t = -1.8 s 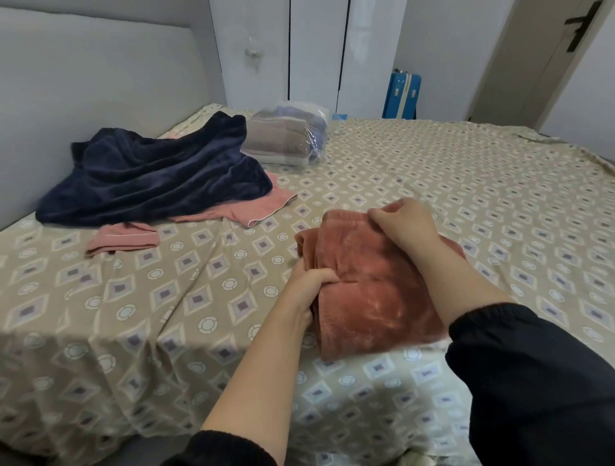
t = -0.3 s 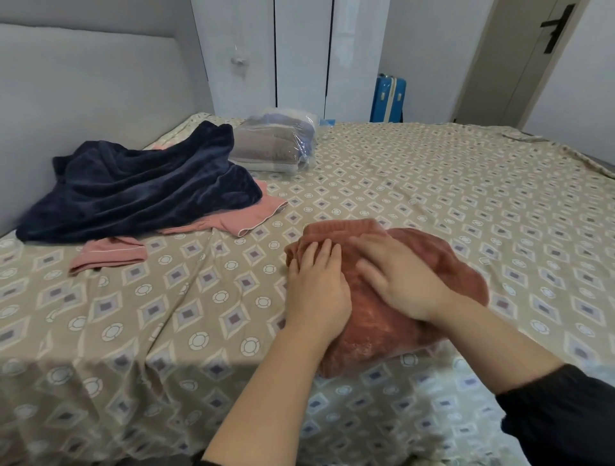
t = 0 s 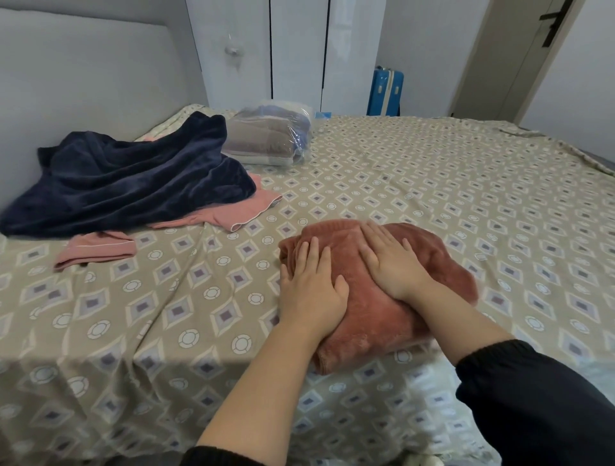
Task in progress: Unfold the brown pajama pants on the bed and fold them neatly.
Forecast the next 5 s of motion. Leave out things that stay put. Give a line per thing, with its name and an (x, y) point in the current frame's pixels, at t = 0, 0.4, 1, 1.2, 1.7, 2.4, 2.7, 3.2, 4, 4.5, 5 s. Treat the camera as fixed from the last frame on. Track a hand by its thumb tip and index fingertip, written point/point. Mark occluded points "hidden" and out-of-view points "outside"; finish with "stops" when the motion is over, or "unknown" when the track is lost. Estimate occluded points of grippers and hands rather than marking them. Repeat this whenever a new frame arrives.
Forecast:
brown fleece pajama pants: (373, 292) (372, 292) (368, 286) (364, 282) (358, 287) (366, 284) (368, 282) (369, 285) (367, 268) (377, 270) (413, 113)
left hand: (337, 272)/(323, 241) (338, 269)/(325, 241) (333, 256)/(291, 257) (323, 248)/(297, 257) (302, 256)/(298, 261) (298, 254)/(289, 256) (313, 249)/(316, 222) (321, 256)/(313, 227) (318, 265)/(300, 251) (346, 255)/(317, 295) (387, 123)/(378, 109)
right hand: (359, 244)/(361, 223) (357, 268)/(354, 241) (356, 247)/(369, 232) (347, 239)/(362, 222) (312, 224)/(326, 244) (347, 255)/(351, 227) (344, 255)/(348, 230) (339, 249)/(346, 227) (366, 249)/(361, 239) (405, 264)/(412, 247) (441, 119)/(422, 57)

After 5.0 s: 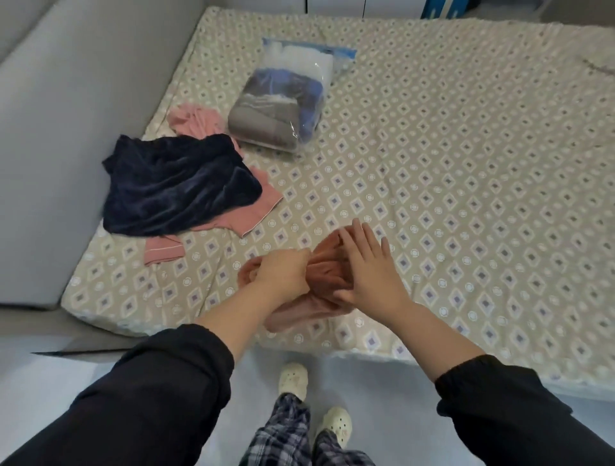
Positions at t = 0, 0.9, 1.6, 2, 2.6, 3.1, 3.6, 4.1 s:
brown fleece pajama pants: (317, 281) (539, 325) outside outside outside outside outside outside
left hand: (306, 276)/(303, 264) (551, 310)/(549, 278) outside outside outside outside outside outside
right hand: (330, 290)/(341, 226) (605, 324)/(599, 305) outside outside outside outside outside outside

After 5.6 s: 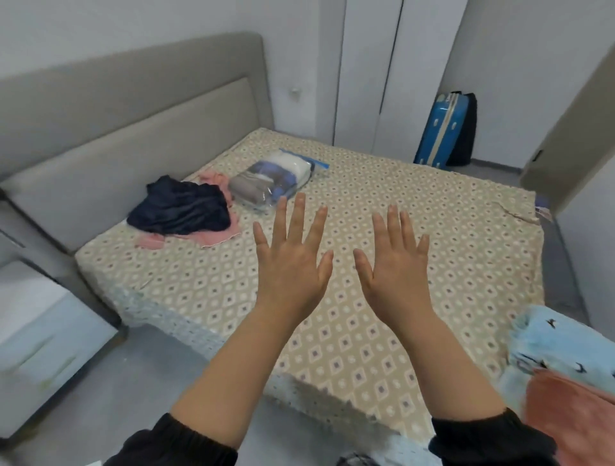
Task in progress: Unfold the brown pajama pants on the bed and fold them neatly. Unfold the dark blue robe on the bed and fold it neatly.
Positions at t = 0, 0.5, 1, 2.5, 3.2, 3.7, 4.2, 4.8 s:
dark blue fleece robe top: (181, 207) (181, 207) (181, 207) (167, 183) (163, 158) (245, 209) (257, 257) (266, 276)
left hand: (329, 250)/(318, 208) (187, 186)/(175, 163) (147, 161)/(139, 145) (160, 182)/(160, 169) (177, 170)/(180, 170) (255, 193)/(263, 189) (234, 255)/(241, 245) (251, 265)/(257, 257)
right hand: (360, 247)/(377, 211) (216, 173)/(231, 153) (174, 157)/(186, 142) (197, 187)/(193, 186) (200, 150)/(199, 149) (297, 193)/(303, 177) (255, 263)/(273, 251) (267, 275)/(274, 269)

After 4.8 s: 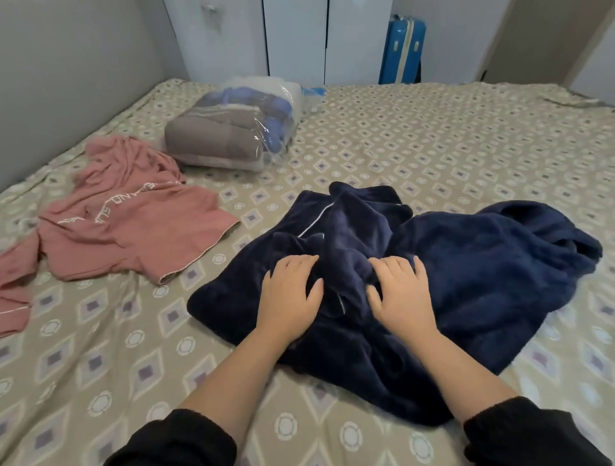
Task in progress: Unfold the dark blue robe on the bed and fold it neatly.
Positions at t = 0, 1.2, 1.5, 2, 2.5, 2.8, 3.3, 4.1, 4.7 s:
dark blue fleece robe top: (384, 283) (355, 330) (406, 463) (383, 433) (385, 382) (396, 400) outside (403, 347) (432, 461)
left hand: (319, 275)/(316, 252) (183, 248)/(183, 276) (215, 454)/outside (246, 383)/(235, 326) (280, 378)/(265, 321) (276, 374)/(262, 321) (291, 414)/(296, 426) (280, 364)/(279, 297) (229, 442)/(224, 465)
right hand: (371, 283)/(371, 265) (480, 320)/(482, 313) outside/(533, 451) (375, 386)/(422, 316) (407, 354)/(416, 296) outside (447, 448)/(452, 373) (402, 324)/(446, 251) outside

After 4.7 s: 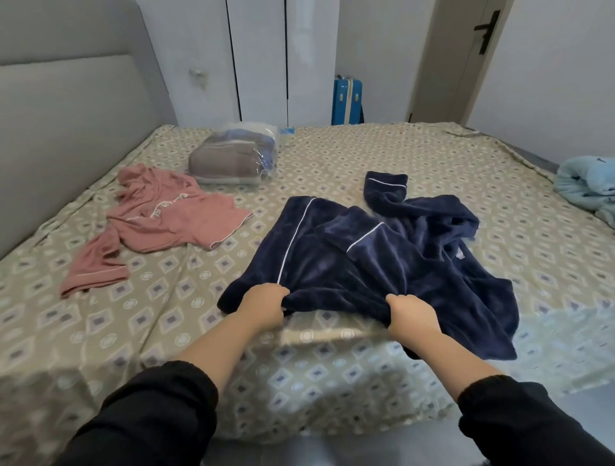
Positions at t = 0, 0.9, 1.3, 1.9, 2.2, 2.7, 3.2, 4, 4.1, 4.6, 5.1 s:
dark blue fleece robe top: (375, 264) (370, 285) (373, 282) (374, 283) (366, 278) (325, 278) (337, 281) (396, 232) (396, 221) (351, 249) (308, 199)
left hand: (279, 306)/(281, 309) (314, 309)/(306, 288) (311, 308)/(305, 288) (274, 283)/(248, 268) (258, 267)/(256, 265) (234, 257)/(225, 234) (304, 293)/(300, 295) (396, 90)/(398, 130) (393, 67)/(406, 97) (277, 113)/(304, 83) outside
right hand: (398, 319)/(394, 313) (437, 379)/(454, 382) (408, 333)/(394, 332) (372, 301)/(394, 275) (388, 279)/(385, 273) (366, 267)/(380, 254) (401, 305)/(417, 283) (466, 103)/(465, 67) (470, 68)/(464, 14) outside outside

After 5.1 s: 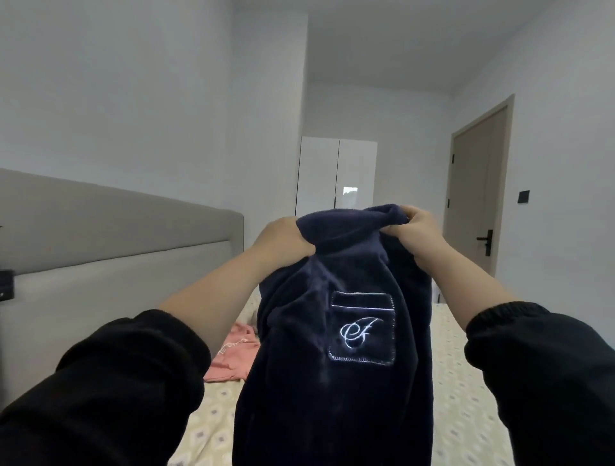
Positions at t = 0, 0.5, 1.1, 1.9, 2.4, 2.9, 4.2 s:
dark blue fleece robe top: (338, 336) (324, 332) (351, 370) (333, 352) (318, 423) (321, 445) (323, 436)
left hand: (308, 247)/(307, 242) (315, 256)/(304, 256) (273, 290)/(274, 290) (287, 271)/(286, 267) (295, 408)/(291, 392) (343, 424)/(335, 410) (346, 446)/(345, 439)
right hand: (381, 227)/(379, 216) (360, 228)/(360, 235) (408, 268)/(404, 260) (374, 281)/(375, 274) (330, 417)/(336, 404) (383, 431)/(380, 422) (386, 441)/(398, 453)

